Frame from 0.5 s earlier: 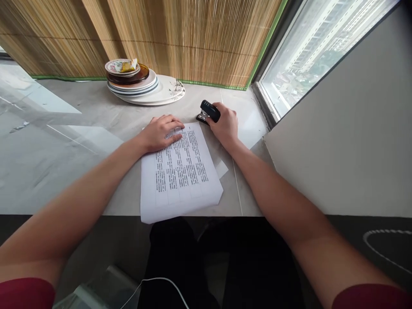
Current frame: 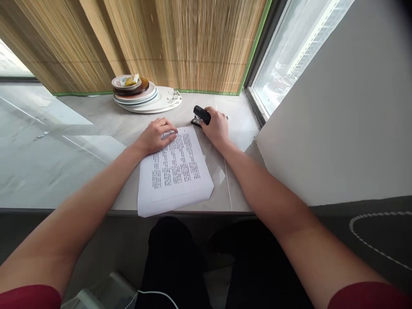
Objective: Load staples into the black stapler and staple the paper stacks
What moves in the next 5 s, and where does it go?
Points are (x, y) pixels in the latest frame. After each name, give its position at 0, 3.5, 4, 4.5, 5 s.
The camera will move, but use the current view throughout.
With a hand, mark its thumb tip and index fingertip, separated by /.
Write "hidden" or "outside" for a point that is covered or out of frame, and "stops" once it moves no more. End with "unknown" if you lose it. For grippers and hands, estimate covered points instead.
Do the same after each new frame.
black stapler: (201, 116) (190, 100) (201, 108) (201, 112) (220, 127)
stack of printed paper: (174, 171) (174, 171) (174, 171) (174, 171) (187, 185)
right hand: (202, 121)/(202, 112) (206, 127)/(204, 117) (207, 128)/(207, 125) (206, 128)/(207, 128) (215, 143)/(216, 139)

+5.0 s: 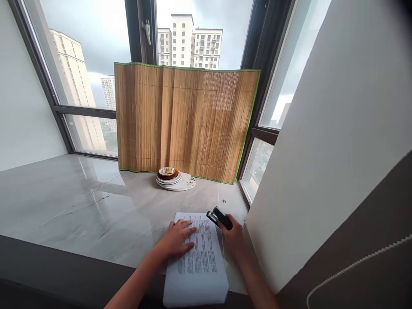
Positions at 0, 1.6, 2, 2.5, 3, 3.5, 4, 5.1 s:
black stapler: (220, 218) (188, 212) (188, 212) (188, 212) (197, 211) (199, 214) hidden (197, 206)
stack of printed paper: (196, 256) (193, 240) stops
left hand: (192, 245)/(197, 230) (173, 196)/(175, 199) (164, 197)/(167, 198) (179, 198)/(181, 200) (190, 209)/(193, 209) (186, 206)/(189, 207) (179, 193)/(183, 196) (184, 198)/(191, 201)
right hand: (219, 221)/(220, 218) (221, 201)/(219, 201) (183, 197)/(180, 196) (196, 200)/(197, 201) (199, 218)/(198, 211) (211, 210)/(210, 211) unknown

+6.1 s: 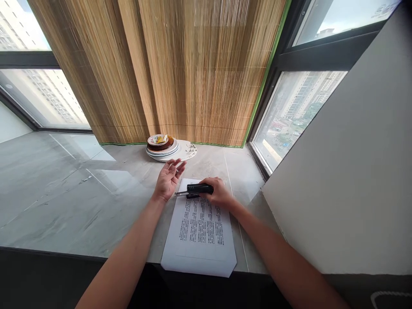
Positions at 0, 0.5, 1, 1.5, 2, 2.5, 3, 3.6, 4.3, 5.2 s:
black stapler: (199, 190) (198, 192) (200, 190) (200, 190) (200, 190) (197, 189) (200, 184) (203, 181) stops
small strip of staples: (168, 176) (168, 176) (168, 176) (172, 173) (175, 169) (175, 170) (185, 175) (185, 179) (186, 181) hidden
left hand: (177, 166)/(174, 162) (194, 182)/(190, 172) (168, 172)/(174, 169) (171, 175)/(174, 173) (178, 169)/(180, 167) (178, 166)/(176, 169) (190, 175)/(191, 171) (196, 183)/(192, 179) (197, 185)/(193, 181) (192, 178)/(190, 176)
right hand: (200, 194)/(198, 186) (197, 189)/(192, 178) (223, 168)/(219, 172) (237, 173)/(232, 175) (226, 171)/(225, 172) (200, 193)/(195, 184) (202, 188)/(198, 179) (203, 186)/(201, 177) stops

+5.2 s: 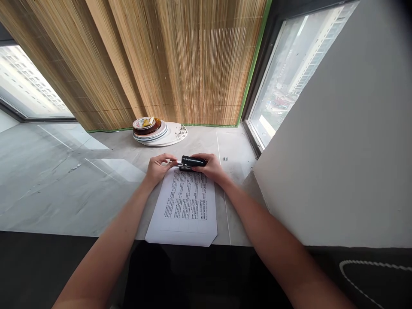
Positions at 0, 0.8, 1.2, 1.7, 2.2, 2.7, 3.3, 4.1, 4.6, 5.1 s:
black stapler: (193, 163) (193, 163) (200, 159) (192, 168) (211, 150) (208, 159) (207, 162) (212, 160) (205, 168) (207, 164)
stack of printed paper: (184, 203) (184, 203) (184, 203) (184, 203) (199, 217) (166, 213) (159, 210) (162, 210) (160, 210) (159, 212)
left hand: (178, 161)/(177, 159) (183, 166)/(181, 163) (179, 164)/(180, 162) (184, 168)/(180, 164) (188, 177)/(188, 171) (179, 174)/(184, 173) (177, 173)/(184, 168) (179, 169)/(183, 166) (187, 175)/(189, 165) (188, 180)/(189, 176)
right hand: (191, 168)/(189, 158) (192, 168)/(190, 158) (198, 165)/(196, 155) (190, 175)/(186, 165) (208, 152)/(209, 145) (202, 162)/(201, 155) (201, 164)/(199, 156) (204, 164)/(202, 158) (199, 170)/(195, 164) (199, 168)/(195, 161)

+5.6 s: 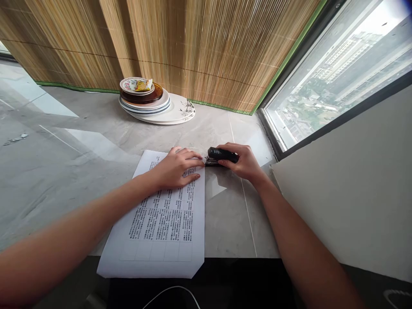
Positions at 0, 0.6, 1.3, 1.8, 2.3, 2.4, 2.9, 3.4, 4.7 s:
black stapler: (221, 156) (217, 157) (216, 157) (213, 156) (211, 157) (211, 157) (210, 157) stops
stack of printed paper: (161, 212) (168, 214) (187, 221) (187, 218) stops
right hand: (218, 160)/(214, 152) (215, 158)/(207, 148) (216, 157)/(206, 147) (217, 157)/(204, 146) (216, 157)/(203, 149) (215, 158)/(202, 149) (215, 157)/(201, 149) (215, 158)/(201, 149) (213, 157)/(199, 151)

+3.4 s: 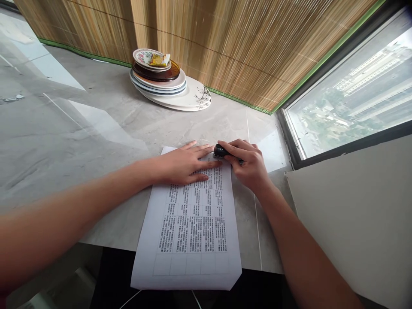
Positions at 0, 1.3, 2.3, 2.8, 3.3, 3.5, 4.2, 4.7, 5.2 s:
black stapler: (223, 153) (221, 152) (228, 144) (234, 140) (233, 140) (232, 140) (199, 157) (227, 169) (236, 172)
stack of printed paper: (189, 215) (188, 215) (187, 214) (188, 215) (189, 210) (191, 207) (188, 207) (231, 231) hidden
left hand: (208, 179)/(223, 166) (207, 179)/(222, 167) (204, 174)/(213, 155) (204, 173)/(212, 153) (205, 168)/(211, 151) (204, 165)/(208, 148) (175, 121)/(186, 123) (172, 120)/(180, 123) (171, 129)/(180, 132)
right hand: (228, 154)/(215, 142) (227, 153)/(212, 144) (232, 149)/(231, 138) (235, 143)/(238, 140) (233, 143)/(236, 140) (232, 143)/(236, 137) (200, 162)/(203, 155) (228, 174)/(232, 171) (236, 180)/(238, 169)

